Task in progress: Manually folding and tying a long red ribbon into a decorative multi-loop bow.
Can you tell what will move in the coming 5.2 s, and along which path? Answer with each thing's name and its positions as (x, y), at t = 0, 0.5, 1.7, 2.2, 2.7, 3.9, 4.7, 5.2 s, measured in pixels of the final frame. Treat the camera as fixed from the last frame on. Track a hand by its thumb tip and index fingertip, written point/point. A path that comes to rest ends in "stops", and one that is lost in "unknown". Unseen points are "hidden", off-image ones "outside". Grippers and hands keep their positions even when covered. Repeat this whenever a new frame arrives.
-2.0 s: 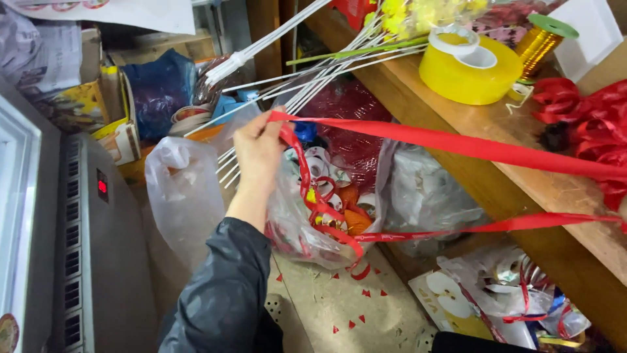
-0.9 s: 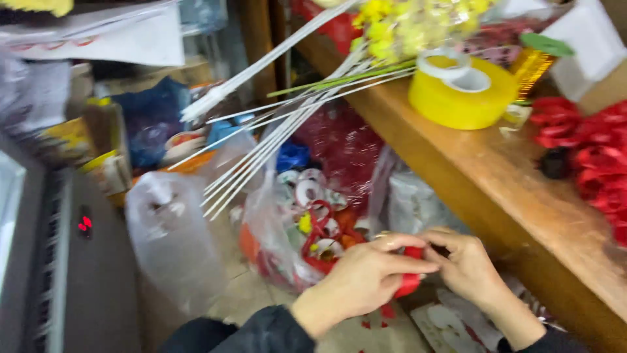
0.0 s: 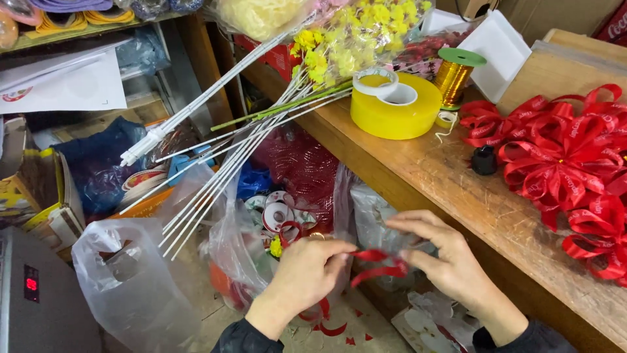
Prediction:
long red printed ribbon: (374, 259) (350, 273) hidden hidden (377, 222) (386, 247) (379, 245) (377, 235)
left hand: (345, 258)/(356, 250) (342, 251)/(356, 235) unknown
right hand: (402, 255)/(383, 228) (354, 288)/(347, 267) unknown

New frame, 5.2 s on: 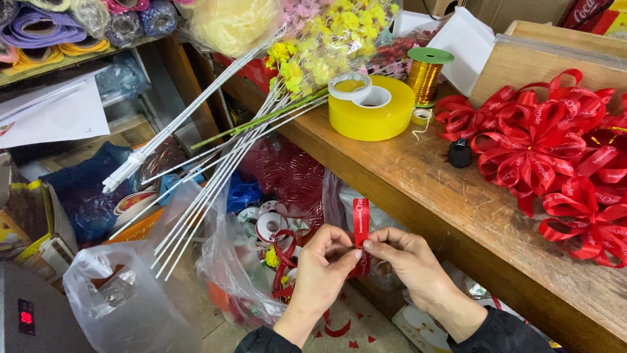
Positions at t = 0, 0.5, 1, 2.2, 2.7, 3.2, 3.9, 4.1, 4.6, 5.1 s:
long red printed ribbon: (362, 233) (359, 239) (365, 246) (400, 219) (464, 212) (366, 293) (391, 327) (387, 327) (384, 254) (381, 256)
left hand: (360, 253)/(352, 248) (358, 256)/(362, 230) (356, 260)/(366, 231) (363, 276)/(351, 248) (303, 283)/(307, 290) (304, 246)/(299, 244) (378, 287)/(380, 299) (383, 296)/(378, 298) (306, 233)/(302, 236) (318, 240)/(315, 237)
right hand: (365, 244)/(367, 247) (365, 243)/(368, 241) (364, 248)/(368, 248) (401, 213)/(402, 215) (541, 158)/(550, 163) (335, 352)/(334, 350) outside outside (384, 237)/(387, 238) (377, 241)/(379, 242)

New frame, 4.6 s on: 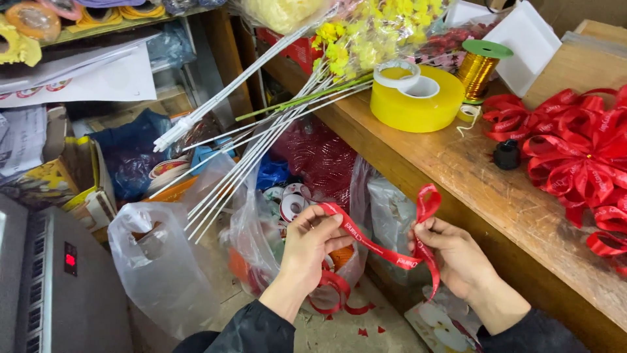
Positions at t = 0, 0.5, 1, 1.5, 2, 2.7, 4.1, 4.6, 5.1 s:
long red printed ribbon: (416, 247) (413, 248) (408, 248) (401, 250) (400, 250) (400, 251) (432, 267) (467, 247) (442, 249)
left hand: (342, 216)/(338, 218) (352, 225)/(348, 221) (365, 236)/(367, 218) (379, 248)/(382, 219) (386, 253)/(389, 220) (383, 261)/(396, 221) (368, 225)/(398, 266) (362, 244)/(357, 236) (332, 238)/(346, 243)
right hand: (416, 231)/(419, 232) (410, 233)/(411, 235) (403, 238)/(401, 237) (399, 244)/(393, 240) (395, 246)/(384, 239) (395, 246)/(389, 244) (424, 273)/(426, 261) (455, 251)/(454, 241) (438, 248)/(432, 246)

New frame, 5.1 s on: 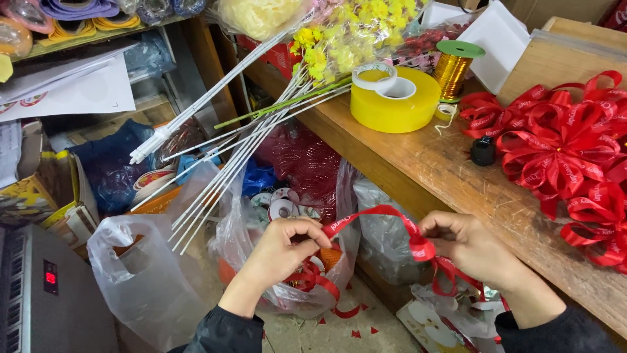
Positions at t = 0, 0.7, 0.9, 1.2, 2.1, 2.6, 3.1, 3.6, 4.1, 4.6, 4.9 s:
long red printed ribbon: (423, 247) (430, 256) (409, 255) (392, 249) (389, 249) (389, 249) (389, 249) (389, 250) (412, 225) (418, 222) (435, 213)
left hand: (315, 242)/(328, 246) (313, 251)/(320, 248) (335, 259)/(343, 242) (360, 268)/(368, 236) (366, 268)/(378, 230) (370, 269)/(377, 226) (371, 271)/(381, 227) (367, 268)/(382, 227) (363, 270)/(370, 258) (386, 274)/(390, 239) (303, 211)/(317, 206)
right hand: (421, 246)/(415, 244) (415, 260)/(416, 255) (400, 266)/(398, 261) (385, 253)/(380, 253) (377, 250)/(377, 255) (380, 248)/(375, 250) (380, 248)/(367, 248) (375, 248)/(370, 247) (410, 219)/(407, 214) (421, 214)/(418, 211) (439, 206)/(437, 203)

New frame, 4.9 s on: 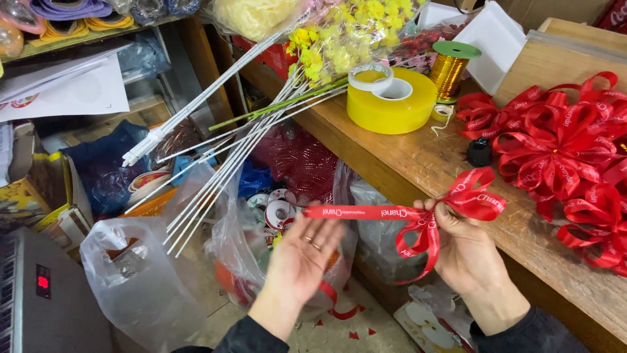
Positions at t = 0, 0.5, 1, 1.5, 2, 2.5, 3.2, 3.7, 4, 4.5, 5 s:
long red printed ribbon: (433, 216) (404, 248) (387, 257) (381, 257) (380, 259) (380, 266) (417, 256) (400, 257) (399, 259) (387, 264) (406, 256)
left hand: (300, 214)/(314, 209) (322, 227)/(313, 215) (349, 256)/(350, 224) (360, 264)/(361, 223) (363, 264)/(364, 223) (352, 269)/(365, 231) (330, 247)/(340, 238) (352, 257)/(358, 219) (361, 270)/(364, 213) (365, 274)/(370, 217) (318, 267)/(331, 256)
right hand: (437, 208)/(435, 206) (399, 239)/(396, 232) (378, 251)/(371, 250) (372, 255)/(368, 263) (369, 256)/(356, 254) (371, 268)/(363, 252) (412, 255)/(397, 233) (389, 253)/(387, 244) (389, 259)/(387, 248) (379, 263)/(374, 260) (415, 258)/(403, 259)

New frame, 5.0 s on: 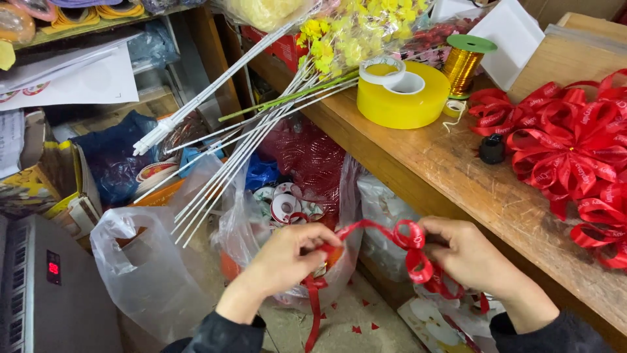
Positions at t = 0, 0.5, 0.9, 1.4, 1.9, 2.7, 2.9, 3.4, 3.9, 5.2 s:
long red printed ribbon: (415, 250) (473, 171) (410, 244) (393, 242) (395, 241) (394, 241) (393, 241) (414, 218) (426, 210) (393, 247)
left hand: (327, 259)/(340, 248) (330, 106)/(342, 100) (342, 232)/(339, 229) (367, 248)/(375, 214) (371, 253)/(382, 214) (370, 255)/(384, 213) (369, 255)/(385, 214) (362, 238)/(360, 211) (338, 227)/(383, 235) (357, 244)/(360, 220)
right hand: (424, 252)/(412, 253) (479, 173)/(470, 164) (397, 242)/(398, 232) (385, 238)/(381, 238) (388, 236)/(386, 238) (386, 237)/(383, 231) (384, 238)/(381, 233) (413, 216)/(411, 207) (428, 203)/(425, 201) (382, 241)/(378, 238)

